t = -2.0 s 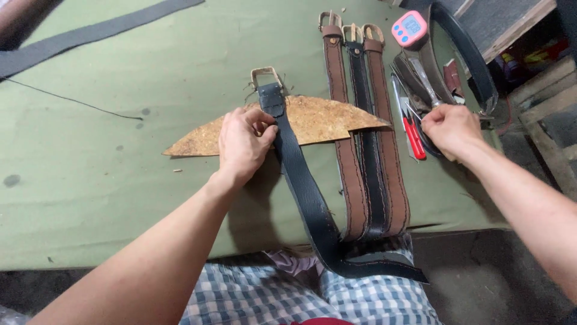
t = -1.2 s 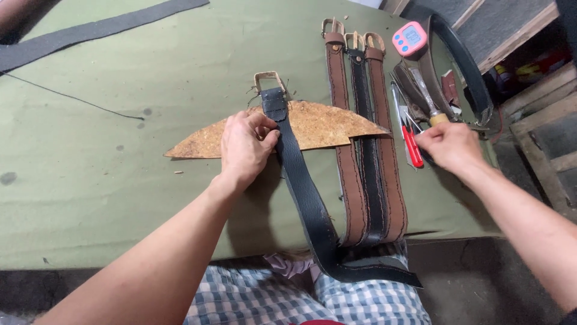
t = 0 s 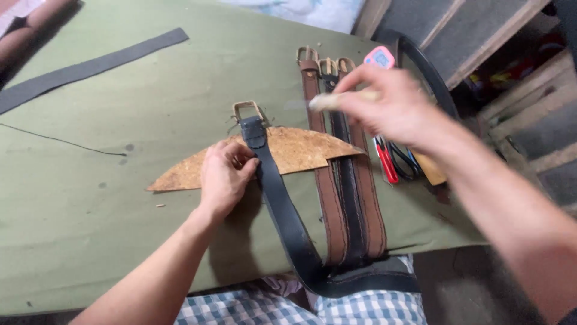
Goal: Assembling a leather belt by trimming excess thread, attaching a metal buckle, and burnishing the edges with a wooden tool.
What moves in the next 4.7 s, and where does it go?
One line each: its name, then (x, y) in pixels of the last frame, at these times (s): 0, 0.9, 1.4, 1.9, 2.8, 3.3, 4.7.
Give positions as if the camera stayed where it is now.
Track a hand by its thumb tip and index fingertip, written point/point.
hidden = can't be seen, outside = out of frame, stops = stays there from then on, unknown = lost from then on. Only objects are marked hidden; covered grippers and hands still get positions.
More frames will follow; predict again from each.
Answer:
awl with wooden handle: (353, 97) (271, 111) (276, 117) (334, 102) (352, 110) stops
black leather belt with gold buckle and loose threads: (287, 215) (281, 206) (281, 204) (280, 209) (283, 217) (285, 220) (282, 210)
left hand: (256, 161)/(251, 157) (256, 163)/(254, 150) (246, 142)/(242, 141) (248, 151)/(238, 143) (245, 143)/(241, 144) (253, 144)/(242, 143) (254, 146)/(241, 141)
right hand: (326, 104)/(336, 98) (263, 105)/(270, 112) (269, 111)/(276, 117) (344, 113)/(335, 96) (268, 168)/(259, 151) (268, 172)/(260, 150) (270, 159)/(265, 142)

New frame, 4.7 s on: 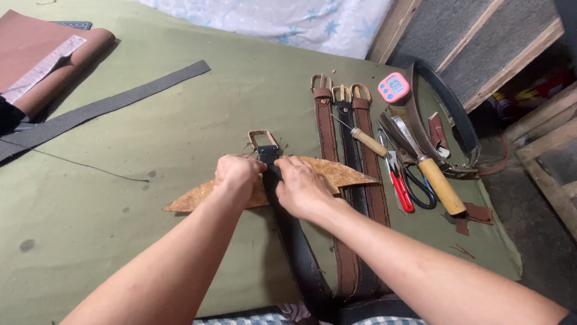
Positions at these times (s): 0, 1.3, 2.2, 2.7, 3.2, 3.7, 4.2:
left hand: (268, 171)/(255, 166) (263, 172)/(258, 165) (262, 170)/(261, 165) (262, 170)/(260, 162) (263, 171)/(261, 161) (264, 167)/(261, 163) (255, 165)/(255, 164)

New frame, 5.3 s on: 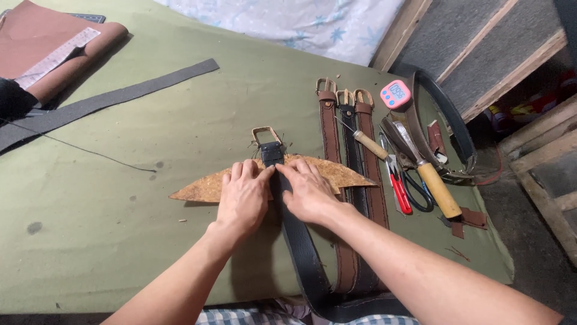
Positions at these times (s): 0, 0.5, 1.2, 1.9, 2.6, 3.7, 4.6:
red thread snips: (399, 190) (399, 190) (399, 190) (401, 183) (315, 161) (276, 163) (270, 161)
left hand: (264, 186)/(272, 170) (261, 189)/(270, 174) (262, 191)/(272, 173) (258, 178)/(260, 162) (242, 143)/(248, 149) (246, 138)/(243, 146) (251, 142)/(246, 148)
right hand: (287, 194)/(279, 169) (375, 144)/(371, 132) (409, 140)/(400, 135) (395, 200)/(406, 187) (315, 145)/(311, 158) (275, 146)/(265, 159) (264, 142)/(255, 157)

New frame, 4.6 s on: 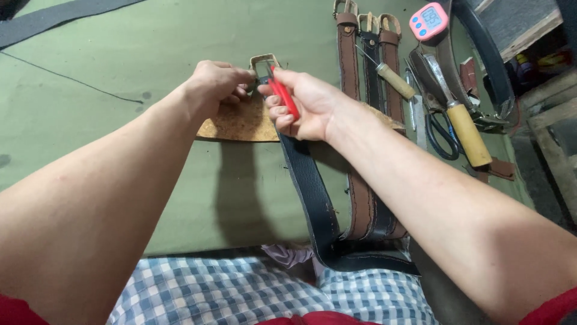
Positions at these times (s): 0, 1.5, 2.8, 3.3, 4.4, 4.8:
red thread snips: (281, 93) (262, 94) (268, 93) (269, 96) (266, 96) (263, 98)
left hand: (256, 75)/(250, 82) (249, 86)/(244, 82) (249, 90)/(237, 75) (255, 95)/(241, 79) (246, 94)/(240, 78) (246, 94)/(240, 78)
right hand: (273, 71)/(262, 91) (257, 79)/(254, 94) (259, 80)/(257, 98) (257, 81)/(257, 98) (260, 85)/(256, 100) (259, 89)/(256, 102)

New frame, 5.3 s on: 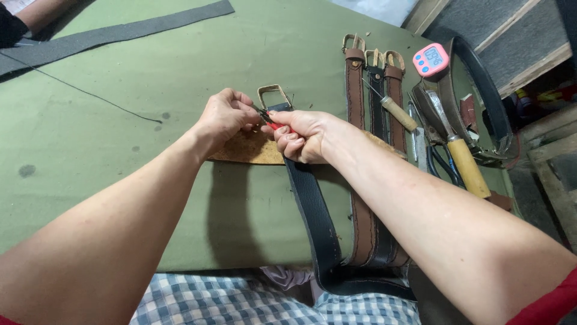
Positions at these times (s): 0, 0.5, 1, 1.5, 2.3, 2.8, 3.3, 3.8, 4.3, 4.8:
red thread snips: (273, 124) (272, 123) (298, 131) (313, 135) (324, 146) (334, 132) (329, 128) (309, 112) (305, 107) (300, 106)
black leather belt with gold buckle and loose threads: (311, 200) (311, 201) (307, 196) (304, 196) stops
left hand: (259, 121)/(252, 106) (258, 122)/(251, 106) (257, 116)/(260, 104) (254, 109)/(257, 108) (56, 324)/(66, 271) (289, 78)/(286, 77) (294, 101)/(297, 101) (284, 96)/(297, 98) (290, 96)/(286, 92) (288, 84)/(292, 88)
right hand: (270, 115)/(266, 127) (269, 115)/(269, 125) (287, 114)/(282, 130) (305, 117)/(299, 132) (314, 127)/(310, 142) (319, 107)/(316, 125) (314, 104)/(311, 123) (307, 107)/(307, 124) (303, 108)/(305, 120) (300, 109)/(303, 119)

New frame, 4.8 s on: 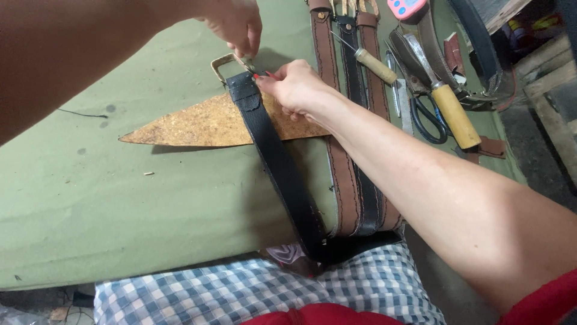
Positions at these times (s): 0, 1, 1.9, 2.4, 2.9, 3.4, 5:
red thread snips: (258, 77) (268, 82) (258, 76) (258, 75) (281, 78) (278, 87) (266, 82)
left hand: (245, 52)/(252, 56) (239, 71)/(256, 72) (247, 65)/(244, 66) (247, 65)/(244, 64) (235, 30)/(234, 39) (44, 280)/(57, 257) unknown
right hand: (258, 80)/(265, 91) (266, 86)/(276, 98) (256, 78)/(264, 92) (256, 74)/(261, 89) (280, 78)/(280, 94) (277, 85)/(280, 108) (266, 81)/(267, 98)

